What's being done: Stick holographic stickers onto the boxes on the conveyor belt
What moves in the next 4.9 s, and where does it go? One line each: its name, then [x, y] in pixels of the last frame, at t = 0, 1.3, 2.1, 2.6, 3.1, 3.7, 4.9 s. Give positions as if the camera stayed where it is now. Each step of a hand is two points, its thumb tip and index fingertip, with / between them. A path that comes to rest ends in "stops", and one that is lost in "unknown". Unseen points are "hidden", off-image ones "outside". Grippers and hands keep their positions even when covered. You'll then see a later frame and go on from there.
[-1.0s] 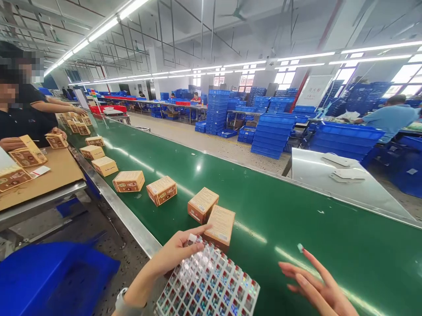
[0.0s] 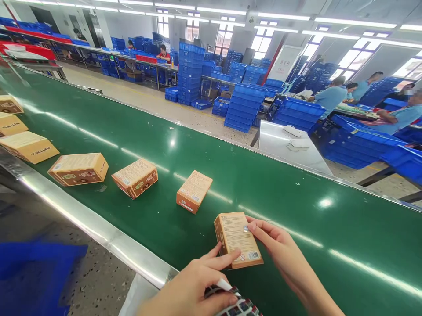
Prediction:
sheet of holographic stickers: [237, 305] [228, 303] [223, 314] outside outside outside outside
tan and brown carton: [237, 239] [392, 309] stops
tan and brown carton: [194, 191] [194, 191] [248, 229] [260, 254] [282, 263] [311, 279] [311, 279]
tan and brown carton: [135, 177] [135, 177] [135, 177] [135, 177] [135, 177] [135, 177] [288, 244]
small holographic sticker: [246, 229] [391, 289] stops
small holographic sticker: hidden hidden hidden [281, 244] [293, 255] [327, 273] [327, 273]
left hand: [240, 303]/[238, 314] [220, 273]/[201, 293] outside outside outside [272, 309]/outside [285, 302]/outside
right hand: [249, 223]/[244, 231] [234, 263]/[226, 257] [249, 229]/[247, 192] [291, 245]/[277, 239] [299, 254]/[292, 260] [332, 280]/[320, 263] [298, 235]/[287, 237]

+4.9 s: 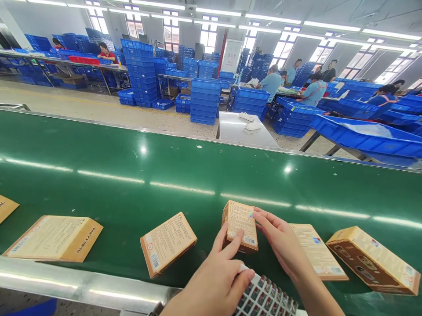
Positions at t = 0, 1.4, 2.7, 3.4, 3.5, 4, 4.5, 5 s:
sheet of holographic stickers: [265, 298] hidden outside outside outside outside outside outside
tan and brown carton: [240, 225] [360, 249] stops
tan and brown carton: [168, 243] [168, 243] [267, 248] [295, 255] stops
tan and brown carton: [56, 238] [56, 238] [56, 238] [56, 238] [56, 238] [56, 238] [56, 238] [264, 242]
small holographic sticker: [251, 215] [359, 235] stops
small holographic sticker: hidden hidden [278, 238] [310, 252] [317, 255] stops
right hand: [254, 211]/[249, 215] [253, 251]/[243, 238] [276, 234]/[273, 242] [290, 249]/[293, 240] [265, 280]/[266, 286] [259, 291]/[249, 286] [277, 264]/[275, 269] [274, 229]/[270, 239]

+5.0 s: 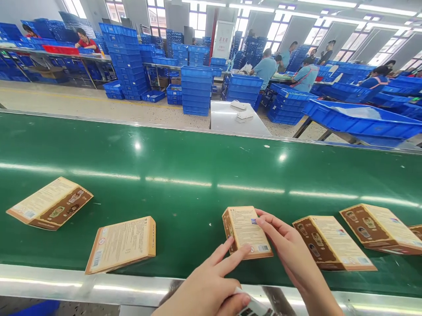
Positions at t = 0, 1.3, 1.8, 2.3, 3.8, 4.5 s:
sheet of holographic stickers: [254, 306] [183, 303] [212, 315] outside [239, 305] [212, 288]
tan and brown carton: [247, 232] [310, 252] stops
tan and brown carton: [123, 245] [180, 247] [198, 250] [216, 256] [340, 257] [340, 257]
tan and brown carton: [51, 204] [51, 204] [51, 204] [51, 204] [51, 204] [203, 216]
small holographic sticker: [255, 221] [295, 230] [295, 230] [295, 230] [295, 230] hidden
left hand: [247, 305]/[239, 309] [166, 265]/[180, 279] [179, 294]/outside [177, 313]/outside [212, 279]/[210, 313] [190, 252]/[186, 281]
right hand: [258, 218]/[256, 227] [206, 266]/[198, 262] unknown

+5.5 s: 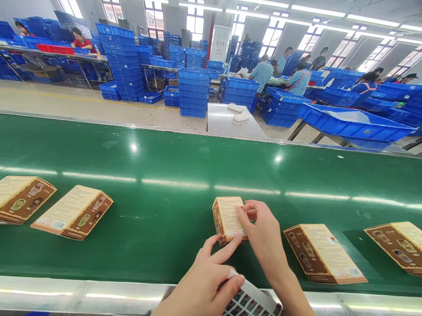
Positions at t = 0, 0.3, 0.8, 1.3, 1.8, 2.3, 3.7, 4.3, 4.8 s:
sheet of holographic stickers: [251, 302] [252, 297] [215, 286] [143, 288] [173, 295] [192, 293] [175, 287] [174, 291] [191, 286]
tan and brown carton: [231, 219] [244, 220] [253, 229] [253, 229] [253, 229] [253, 229] [253, 229] hidden hidden
tan and brown carton: [74, 212] [74, 212] [74, 212] [104, 224] [141, 226] [165, 224] [275, 243] stops
tan and brown carton: [23, 198] [23, 198] [23, 198] [23, 198] [23, 198] [23, 198] [23, 198] [116, 231] [138, 229]
small holographic sticker: [240, 209] [261, 223] [261, 223] [261, 223] [261, 223] [261, 223] hidden hidden hidden
small holographic sticker: hidden hidden hidden hidden [148, 212] [170, 213] hidden [274, 241] [274, 241]
small holographic sticker: hidden hidden hidden hidden hidden hidden [207, 251] [169, 204] [185, 207]
left hand: [241, 279]/[232, 302] [230, 269]/[225, 294] [188, 260]/[188, 289] [113, 246]/[133, 243] [157, 265]/[149, 299] [180, 266]/[165, 298] [141, 256]/[154, 278] [158, 262]/[151, 289] [177, 263]/[174, 290]
right hand: [240, 205]/[244, 207] [265, 205]/[263, 199] [247, 256]/[241, 258] unknown

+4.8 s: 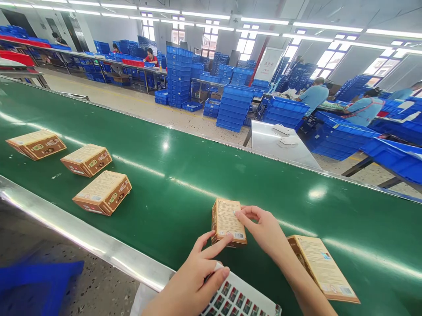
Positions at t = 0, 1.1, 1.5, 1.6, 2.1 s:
sheet of holographic stickers: [241, 298] [229, 290] [167, 270] [148, 267] [217, 295]
tan and brown carton: [229, 221] [283, 245] stops
tan and brown carton: [103, 192] [103, 192] [103, 192] [103, 192] [188, 226]
small holographic sticker: [236, 213] [275, 227] stops
small holographic sticker: hidden [267, 269] [260, 245] [257, 237] [196, 209]
left hand: [227, 267]/[219, 294] [205, 254]/[204, 284] [146, 233]/[159, 225] [127, 229]/[139, 216] [188, 267]/[189, 298]
right hand: [236, 212]/[238, 218] [276, 272]/[265, 265] [280, 266]/[279, 271] [270, 246]/[263, 246] [198, 205]/[200, 214]

